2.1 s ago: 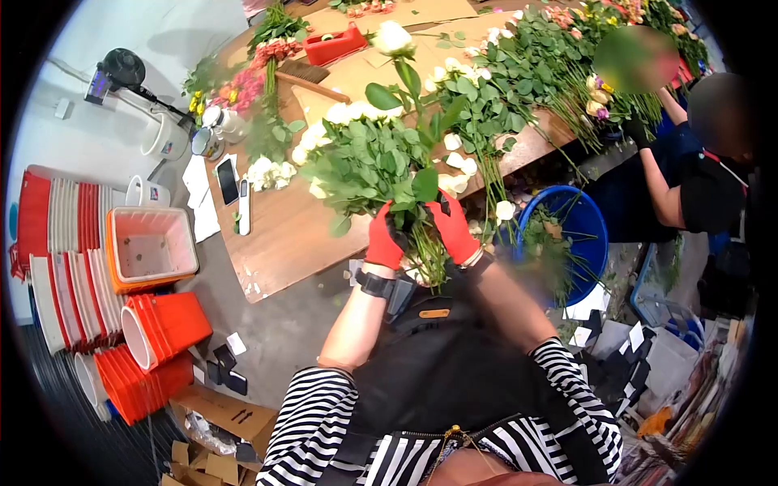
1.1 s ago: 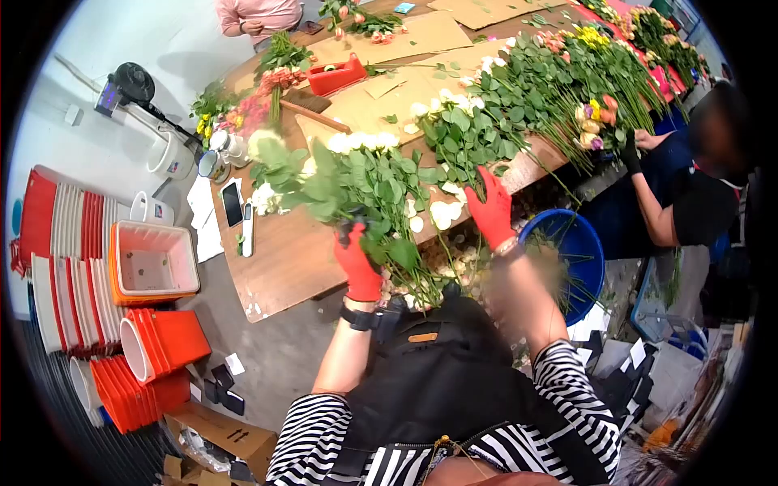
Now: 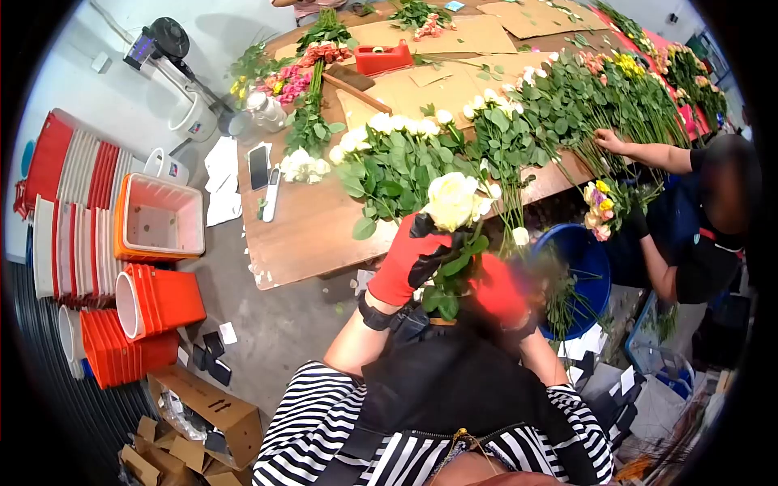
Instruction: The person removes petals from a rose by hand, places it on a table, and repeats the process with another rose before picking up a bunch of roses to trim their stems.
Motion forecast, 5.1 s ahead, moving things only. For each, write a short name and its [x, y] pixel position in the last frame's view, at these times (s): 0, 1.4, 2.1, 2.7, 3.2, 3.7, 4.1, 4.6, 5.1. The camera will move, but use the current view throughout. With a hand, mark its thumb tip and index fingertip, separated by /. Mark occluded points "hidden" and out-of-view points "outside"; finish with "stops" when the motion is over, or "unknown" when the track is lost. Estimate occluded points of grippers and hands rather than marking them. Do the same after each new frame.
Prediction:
white rose: [452, 231] [473, 246] [473, 232] [477, 230] [475, 231] [469, 227] [470, 227] [465, 219] [461, 215]
left hand: [446, 242]/[449, 219] [457, 253]/[464, 228] [465, 242]/[455, 208] [464, 237]/[472, 217] [475, 241]/[450, 219] [464, 237]/[455, 213] [471, 239]/[450, 217] [462, 227]/[443, 209] [452, 226]/[445, 203]
right hand: [470, 283]/[471, 258] [497, 247]/[518, 221] [500, 236]/[521, 195] [529, 226]/[528, 205] [494, 249]/[522, 214] [530, 234]/[543, 208] [476, 253]/[502, 222] [486, 233]/[514, 205] [511, 217]/[529, 191]

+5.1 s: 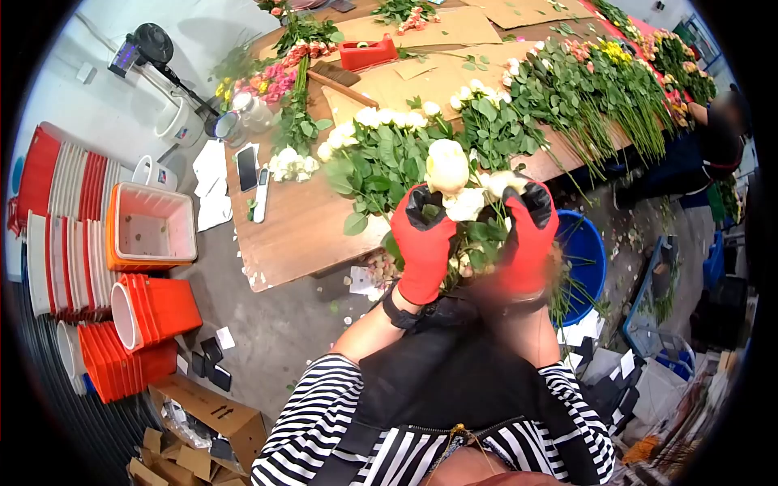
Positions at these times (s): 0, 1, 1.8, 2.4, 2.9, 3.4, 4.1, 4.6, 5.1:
white rose: [453, 204] [459, 217] [471, 225] [473, 244] [469, 245] [470, 244] [438, 186] [457, 154] [490, 160]
left hand: [446, 215]/[437, 192] [447, 219]/[447, 198] [474, 233]/[460, 208] [458, 247]/[453, 210] [461, 251]/[467, 221] [453, 244]/[443, 215] [408, 188]/[409, 169] [478, 204]/[469, 181] [495, 238]/[481, 211]
right hand: [504, 203]/[521, 177] [530, 194]/[540, 169] [493, 224]/[513, 198] [548, 236]/[544, 200] [493, 258]/[514, 223] [534, 232]/[528, 211] [492, 267]/[495, 249] [491, 257]/[494, 242] [513, 242]/[518, 230]

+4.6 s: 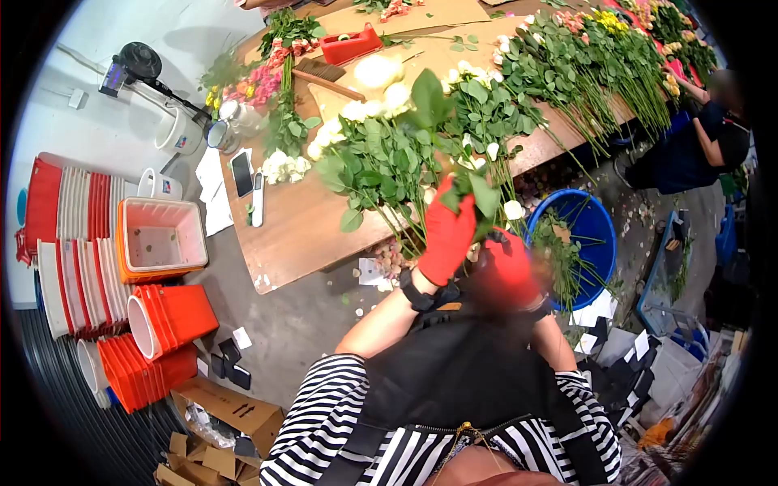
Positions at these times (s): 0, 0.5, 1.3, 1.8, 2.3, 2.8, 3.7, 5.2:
white rose: [438, 146] [474, 149] [445, 172] hidden hidden hidden hidden hidden
white rose: hidden hidden hidden hidden hidden [381, 191] [319, 208] [441, 231]
left hand: [461, 199]/[450, 175] [482, 234]/[465, 206] [502, 252]/[503, 220] [436, 283]/[436, 249] [411, 263]/[402, 244] [362, 180]/[365, 162] [295, 188]/[308, 169] [443, 249]/[434, 228]
right hand: [484, 251]/[487, 234] [506, 234]/[512, 221] [497, 233]/[503, 210] [462, 189]/[468, 177] [435, 205]/[440, 189] [471, 270]/[469, 251] [467, 269]/[466, 247] [519, 232]/[516, 196]

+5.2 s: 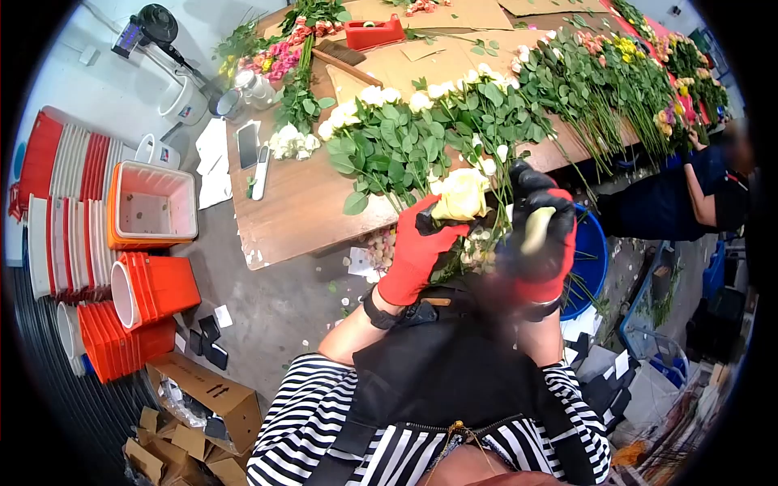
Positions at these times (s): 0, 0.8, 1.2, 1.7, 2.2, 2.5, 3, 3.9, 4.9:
left hand: [464, 230]/[456, 209] [456, 226]/[466, 207] [464, 224]/[448, 193] [460, 234]/[457, 216] [460, 229]/[442, 203] [456, 224]/[439, 202] [452, 225]/[434, 200] [448, 228]/[434, 198] [457, 219]/[436, 195]
right hand: [539, 220]/[538, 187] [516, 236]/[522, 212] [486, 229]/[509, 193] [515, 201]/[513, 179] [472, 219]/[493, 189] [481, 217]/[496, 189] [504, 207]/[515, 176] [493, 214]/[505, 182] [484, 222]/[501, 204]

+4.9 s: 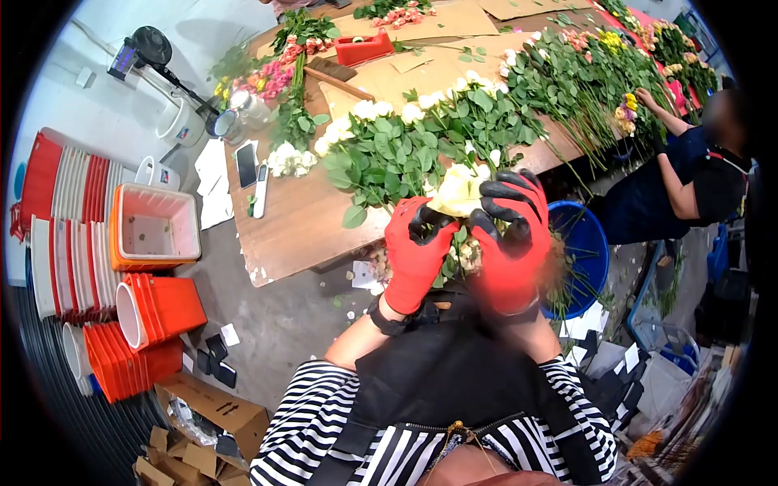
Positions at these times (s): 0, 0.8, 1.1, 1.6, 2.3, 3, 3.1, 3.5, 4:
white rose: [459, 204] [436, 119] [468, 120] stops
white rose: hidden hidden hidden [393, 141] [449, 208] [449, 215] [452, 213] [459, 213] [447, 196]
left hand: [450, 223]/[429, 202] [352, 161]/[361, 143] [368, 204]/[377, 193] [368, 176]/[372, 163] [442, 224]/[445, 202] [442, 231]/[437, 209] [448, 231]/[440, 208] [452, 236]/[448, 219] [445, 217]/[430, 194]
right hand: [475, 223]/[490, 204] [498, 204]/[498, 186] [472, 201]/[481, 193] [476, 221]/[479, 207] [496, 227]/[504, 187] [501, 209]/[503, 186] [495, 214]/[510, 180] [483, 221]/[498, 195] [518, 200]/[530, 169]

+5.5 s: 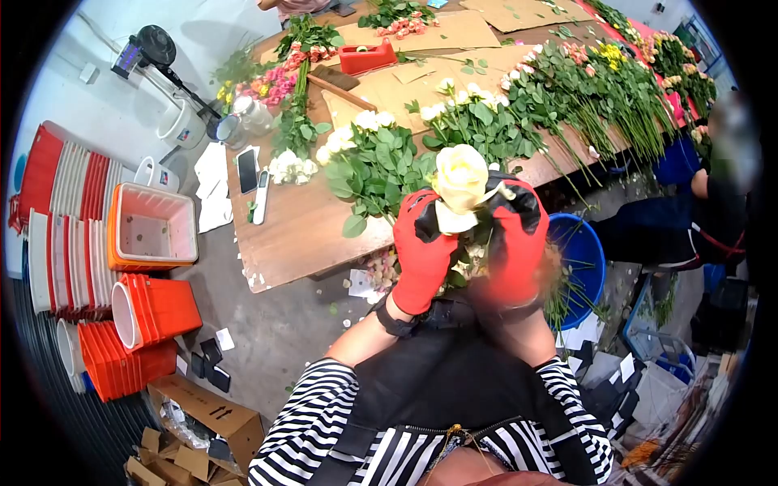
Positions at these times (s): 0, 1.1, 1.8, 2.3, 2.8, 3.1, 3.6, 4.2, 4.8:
white rose: [461, 200] [450, 195] [446, 199] [464, 206] [464, 216] [472, 222] [467, 215] [473, 210] [473, 205]
left hand: [451, 223]/[432, 196] [444, 214]/[431, 195] [452, 221]/[441, 193] [463, 229]/[451, 208] [455, 231]/[448, 199] [460, 239]/[456, 206] [460, 237]/[454, 210] [471, 226]/[452, 207] [472, 225]/[453, 206]
right hand: [494, 208]/[502, 182] [518, 200]/[530, 178] [503, 210]/[519, 176] [496, 219]/[506, 196] [534, 220]/[545, 182] [491, 227]/[503, 189] [561, 192]/[555, 171] [482, 229]/[507, 196] [522, 259]/[523, 232]

